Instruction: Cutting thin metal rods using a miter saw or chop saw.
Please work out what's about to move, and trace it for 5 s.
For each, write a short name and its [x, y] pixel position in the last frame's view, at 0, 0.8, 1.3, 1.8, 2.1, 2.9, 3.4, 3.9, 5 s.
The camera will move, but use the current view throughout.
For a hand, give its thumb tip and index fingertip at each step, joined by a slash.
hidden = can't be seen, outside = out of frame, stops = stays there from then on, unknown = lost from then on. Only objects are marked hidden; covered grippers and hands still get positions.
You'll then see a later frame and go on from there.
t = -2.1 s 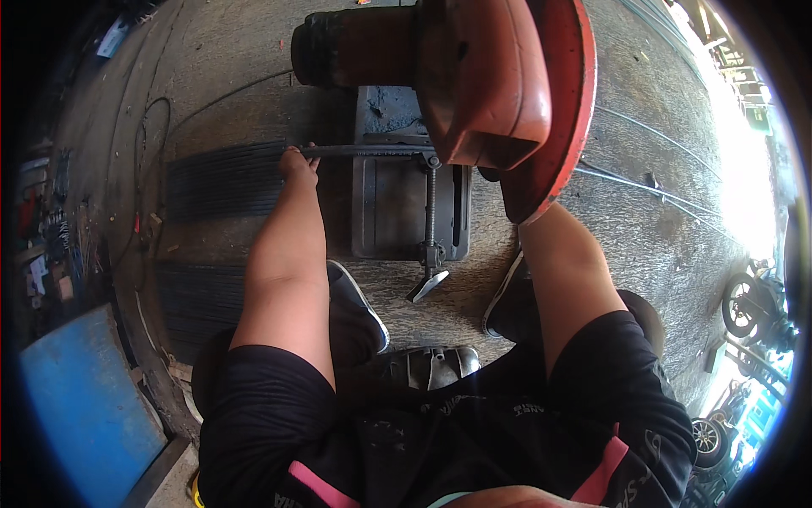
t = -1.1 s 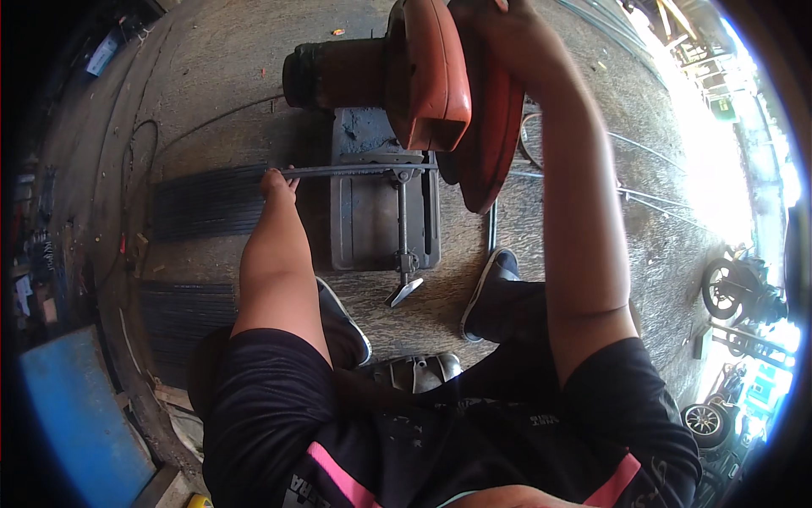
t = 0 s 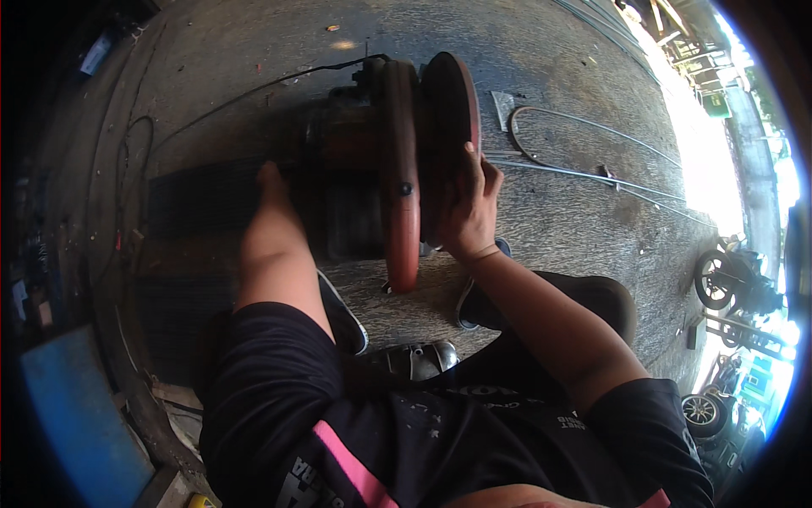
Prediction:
left hand: [268, 156]/[277, 158] [273, 159]/[278, 173] [274, 158]/[281, 172] [277, 157]/[280, 173] [277, 155]/[279, 172] [273, 159]/[284, 163] [285, 160]/[295, 165] [281, 161]/[290, 168] [209, 231]/[224, 233]
right hand: [452, 184]/[472, 142] [455, 183]/[475, 141] [455, 181]/[476, 142] [456, 180]/[479, 140] [455, 180]/[477, 140] [458, 182]/[477, 140] [454, 181]/[475, 141] [457, 178]/[477, 134] [289, 247]/[284, 235]

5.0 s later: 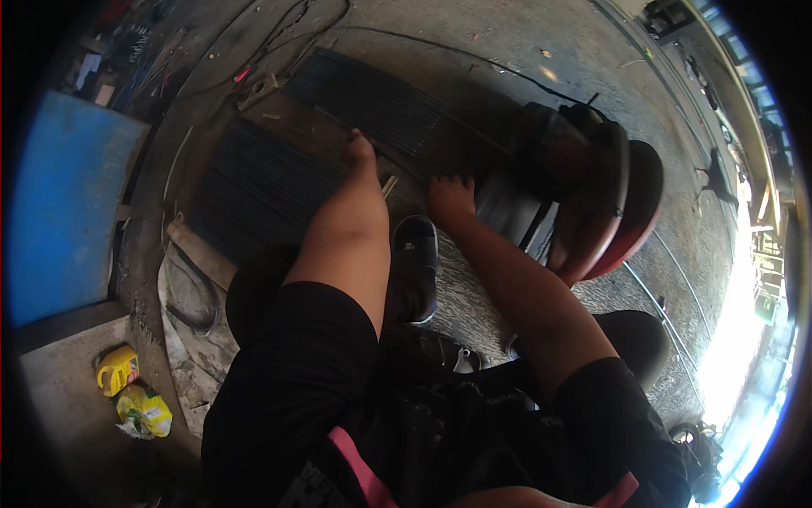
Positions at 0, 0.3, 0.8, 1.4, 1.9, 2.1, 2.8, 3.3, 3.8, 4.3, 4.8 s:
single short dark metal rod: [374, 146] [363, 149] [367, 153] [391, 167] stops
left hand: [354, 126]/[361, 139] [348, 132]/[346, 142] [408, 161]/[388, 156] [482, 247]/[491, 246] [477, 236]/[486, 231] [470, 229]/[476, 228] [487, 237]/[494, 238] [506, 236]/[488, 243] [489, 249]/[499, 262] [479, 244]/[488, 249] [482, 245]/[488, 247]
right hand: [436, 192]/[435, 180] [427, 195]/[423, 182] [431, 219]/[431, 204] [492, 274]/[491, 267] [502, 272]/[500, 264] [505, 286]/[507, 281] [514, 280]/[510, 277] [481, 274]/[488, 279] [492, 258]/[492, 263] [489, 260]/[489, 270] [502, 269]/[503, 276]

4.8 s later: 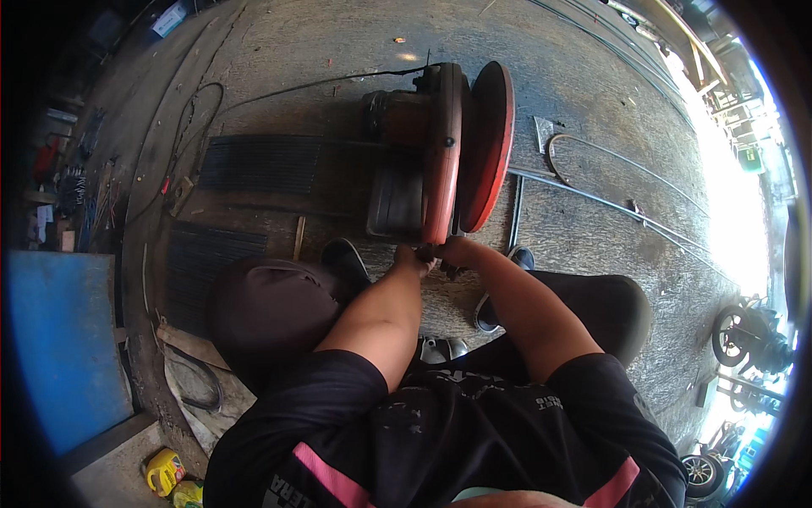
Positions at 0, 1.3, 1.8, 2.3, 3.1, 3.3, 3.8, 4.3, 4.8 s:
red chop saw head: [450, 142] [450, 142] [447, 140] [448, 124] [461, 82] [451, 111] [447, 137] stops
left hand: [414, 239]/[421, 238] [415, 226]/[417, 237] [425, 204]/[397, 191] [465, 154]/[442, 156] [489, 58]/[453, 39] [472, 124]/[428, 82] [457, 178]/[426, 144] [456, 178]/[424, 150] [457, 182]/[426, 154]
right hand: [426, 252]/[436, 258] [444, 252]/[448, 247] [456, 207]/[461, 202] [478, 136]/[504, 103] [496, 48]/[523, 44] [495, 96]/[521, 84] [486, 148]/[514, 125] stops

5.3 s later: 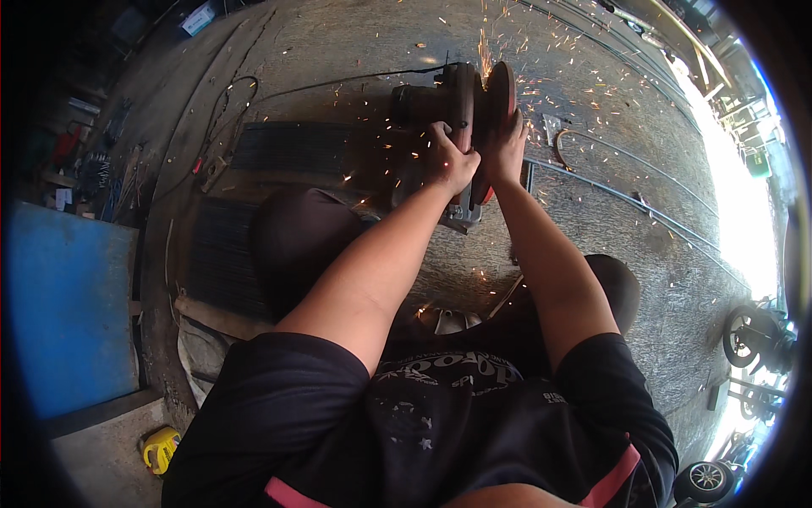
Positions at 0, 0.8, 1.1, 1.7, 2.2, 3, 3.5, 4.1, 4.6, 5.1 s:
red chop saw head: [464, 119] [464, 121] [465, 122] [465, 123] [465, 123] [462, 123] [457, 131] [466, 96] [488, 43] [486, 52]
left hand: [473, 152]/[447, 128] [470, 156]/[446, 133] [471, 155]/[447, 132] [472, 156]/[448, 133] [471, 156]/[447, 134] [470, 158]/[447, 136] [462, 175]/[444, 155] [480, 87]/[445, 71] outside [414, 154]/[409, 158]
right hand: [496, 129]/[517, 109] [496, 132]/[516, 112] [495, 133]/[515, 110] [492, 133]/[519, 113] [491, 134]/[518, 114] [492, 134]/[516, 114] [484, 152]/[512, 133] [511, 93]/[526, 74] [516, 18]/[522, 16] [447, 200]/[458, 195]

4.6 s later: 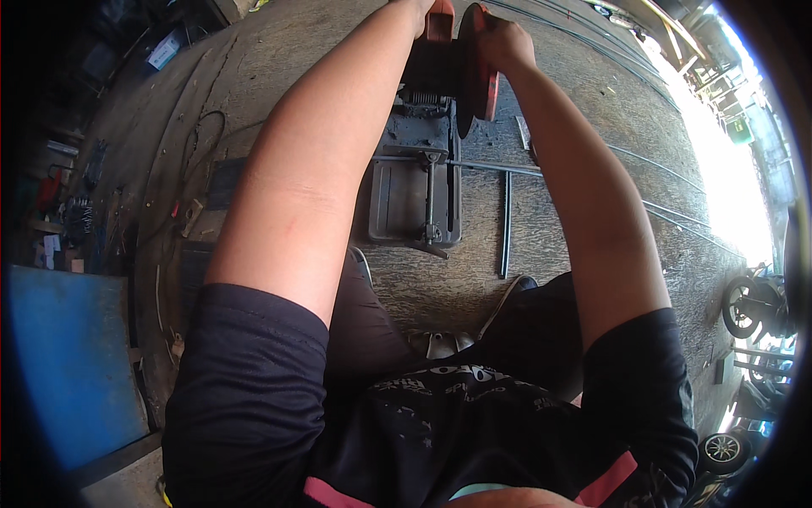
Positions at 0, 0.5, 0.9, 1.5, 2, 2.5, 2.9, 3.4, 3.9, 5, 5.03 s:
left hand: outside/[443, 2] [385, 182]/[380, 186] [424, 244]/[419, 236] [435, 274]/[422, 240] [438, 297]/[433, 268] [425, 284]/[421, 270] [434, 282]/[438, 254] [433, 280]/[437, 249] [445, 275]/[443, 258] [445, 300]/[439, 292] [444, 289]/[438, 279]
right hand: [476, 25]/[483, 21] [422, 230]/[434, 221] [433, 262]/[442, 251] [438, 250]/[444, 257] [419, 251]/[440, 254] [470, 257]/[474, 260] [468, 266]/[479, 268] [461, 262]/[475, 267] stops

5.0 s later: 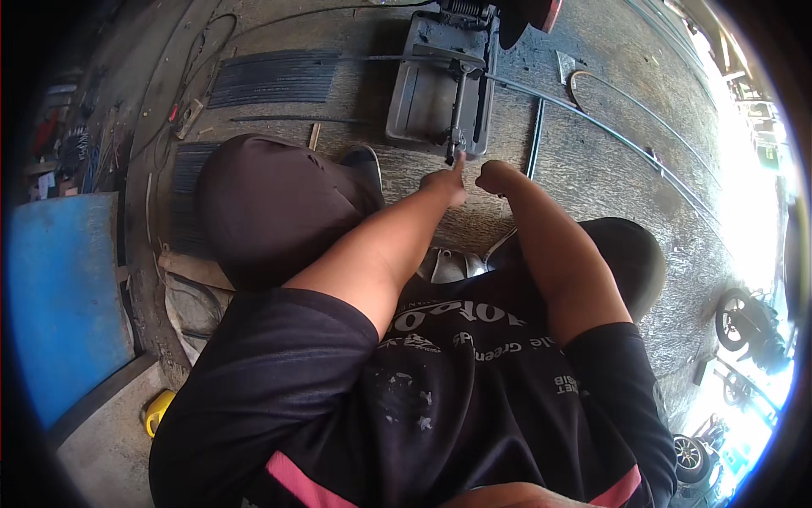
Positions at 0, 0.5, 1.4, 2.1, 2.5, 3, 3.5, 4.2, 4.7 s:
red chop saw head: [523, 13] [523, 13] [523, 13] [523, 13] [523, 13] [523, 13] [523, 13] outside outside
short bundle of thin metal rods: [396, 57] [396, 57] [396, 57] [396, 57] [391, 57] outside [595, 56] [520, 138] [520, 158]
left hand: [460, 203]/[454, 193] [452, 198]/[450, 187] [429, 179]/[425, 182] [370, 70]/[380, 72] [365, 64]/[371, 62] outside outside outside outside
right hand: [479, 182]/[491, 186] [477, 182]/[489, 186] [460, 176]/[474, 180] [407, 71]/[401, 75] [397, 76]/[407, 76] [400, 18]/[403, 18] [589, 55]/[569, 53] [507, 118]/[495, 128] [501, 135]/[493, 148]

